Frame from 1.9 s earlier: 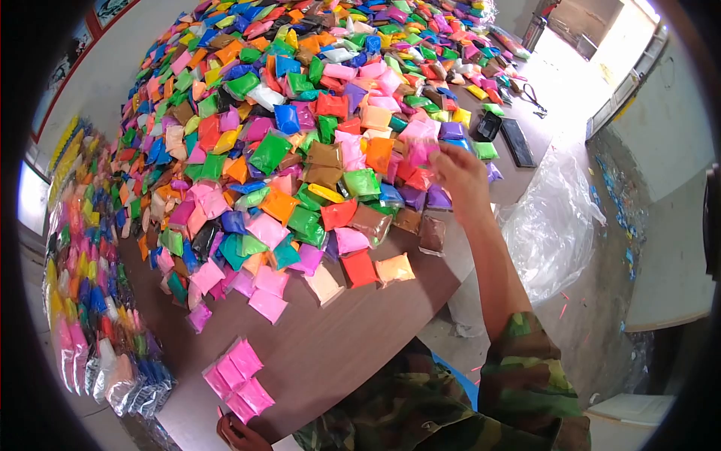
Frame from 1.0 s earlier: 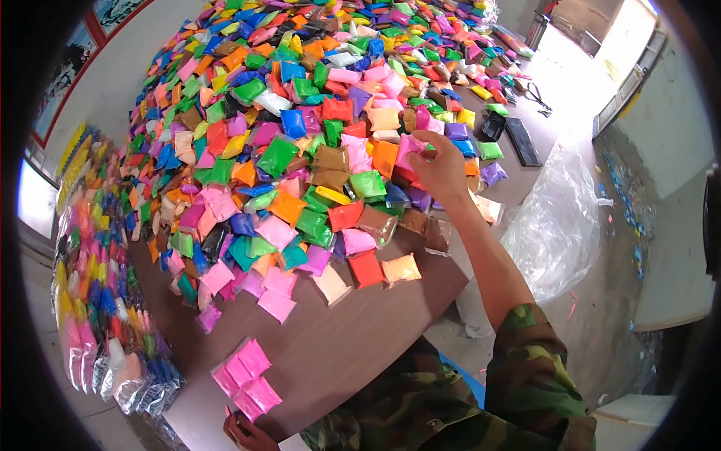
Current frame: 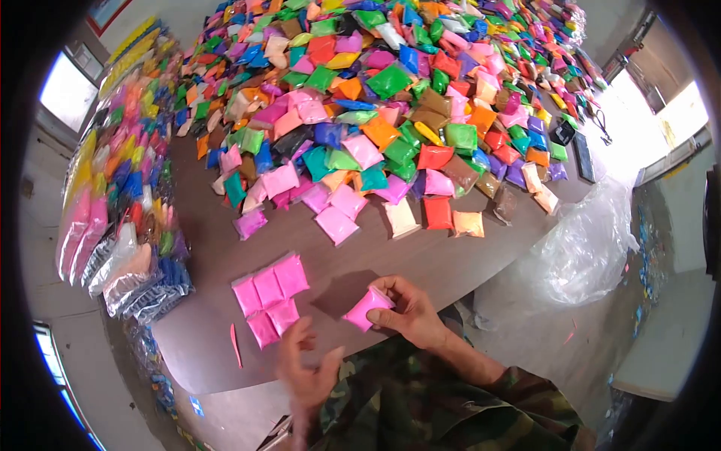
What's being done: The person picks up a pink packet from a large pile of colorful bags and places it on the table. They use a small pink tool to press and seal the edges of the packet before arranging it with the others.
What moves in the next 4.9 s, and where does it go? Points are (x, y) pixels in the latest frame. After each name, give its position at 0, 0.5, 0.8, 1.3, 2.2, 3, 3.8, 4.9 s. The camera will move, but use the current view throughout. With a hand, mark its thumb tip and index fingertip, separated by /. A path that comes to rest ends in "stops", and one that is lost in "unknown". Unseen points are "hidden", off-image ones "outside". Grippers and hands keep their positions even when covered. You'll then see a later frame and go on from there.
pink clay packet: (368, 309) (355, 324) (356, 323) (358, 326) (359, 323) (355, 335) (354, 324) (358, 322)
left hand: (325, 347)/(302, 324) (350, 331)/(344, 324) (353, 331)/(349, 327) (354, 333)/(350, 336) (349, 331)/(349, 337) (344, 331)/(342, 330) (344, 327)/(342, 329) (345, 325)/(342, 319)
right hand: (372, 313)/(371, 292) (358, 326)/(351, 313) (358, 324)/(356, 314) (358, 330)/(354, 324) (360, 323)/(352, 316) (358, 337)/(355, 331) (359, 328)/(352, 319) (358, 329)/(352, 316)

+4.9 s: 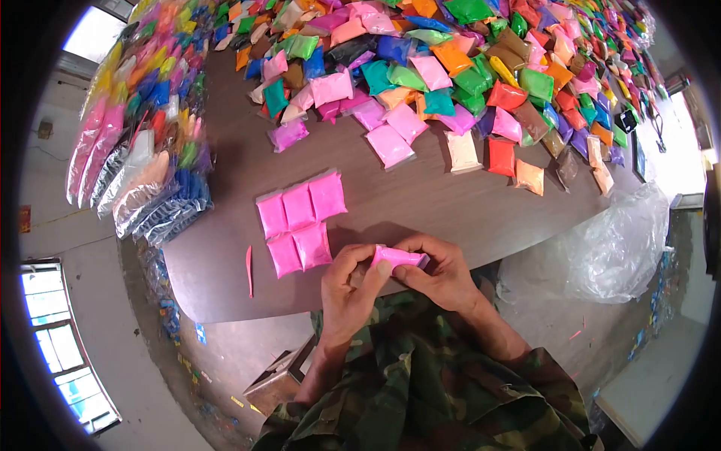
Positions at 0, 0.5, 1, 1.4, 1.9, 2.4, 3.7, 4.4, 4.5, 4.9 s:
pink clay packet: (399, 260) (399, 265) (396, 262) (393, 270) (403, 273) (415, 263) (422, 247) (425, 251) (423, 253) (418, 252)
left hand: (385, 262)/(382, 254) (387, 268)/(382, 261) (383, 263)/(379, 258) (384, 269)/(381, 262) (395, 283)/(386, 269) (406, 274)/(400, 265) (408, 250)/(402, 255) (419, 252)/(414, 247) (417, 254)/(411, 249) (406, 260)/(402, 260)
right hand: (398, 268)/(393, 253) (401, 268)/(396, 261) (399, 268)/(394, 255) (396, 272)/(394, 263) (409, 279)/(403, 269) (421, 271)/(416, 257) (434, 251)/(424, 248) (432, 254)/(427, 253) (432, 253)/(427, 251) (424, 260)/(417, 248)

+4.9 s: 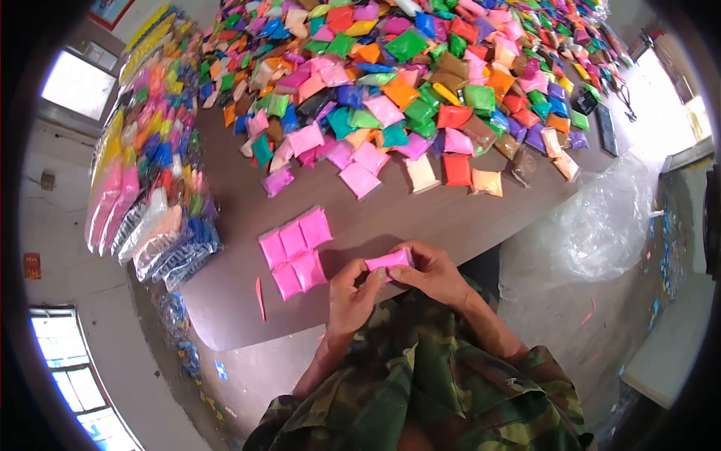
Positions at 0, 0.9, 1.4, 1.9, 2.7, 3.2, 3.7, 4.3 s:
left hand: (382, 271)/(380, 272) (381, 278)/(377, 277) (386, 272)/(380, 265) (378, 268)/(372, 269) (389, 264)/(373, 271) (389, 270)/(375, 271) (383, 268)/(374, 253) (394, 270)/(387, 262)

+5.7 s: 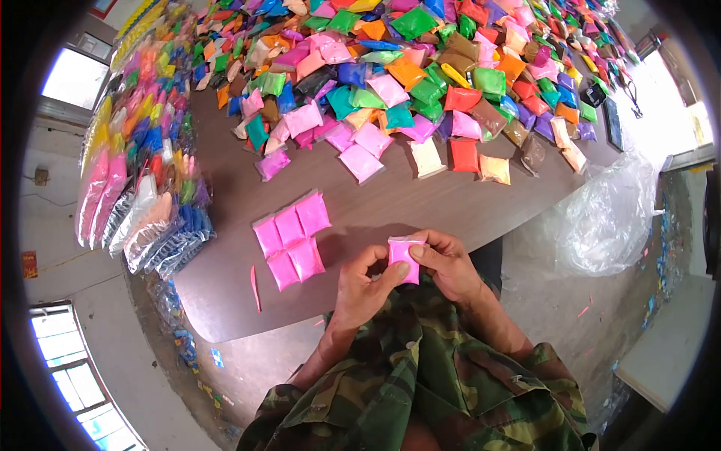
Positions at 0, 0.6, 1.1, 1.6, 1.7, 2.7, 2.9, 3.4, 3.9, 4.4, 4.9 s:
pink clay packet: (404, 258) (405, 256) (398, 254) (440, 206) (425, 215) (420, 218) (416, 217) (416, 217) (425, 219) (432, 215) (434, 210)
small pink plastic tool: (255, 288) (255, 288) (255, 288) (255, 288) (255, 288) (255, 288) (255, 288) (250, 281) (386, 250) (421, 219) (427, 205)
left hand: (405, 268)/(396, 260) (404, 273)/(399, 267) (394, 261)/(389, 255) (379, 262)/(370, 246) (376, 261)/(369, 247) (345, 273)/(340, 264) (269, 283)/(263, 277) (248, 293)/(246, 292) (366, 260)/(364, 248) (409, 230)/(406, 227) (423, 209)/(418, 209)
right hand: (414, 247)/(404, 245) (418, 239)/(404, 237) (409, 245)/(399, 239) (434, 219)/(443, 209) (426, 228)/(434, 215) (428, 248)/(425, 219) (426, 246)/(421, 217) (422, 246)/(417, 221) (433, 241)/(428, 223) (430, 232)/(431, 221) (432, 231)/(434, 218)

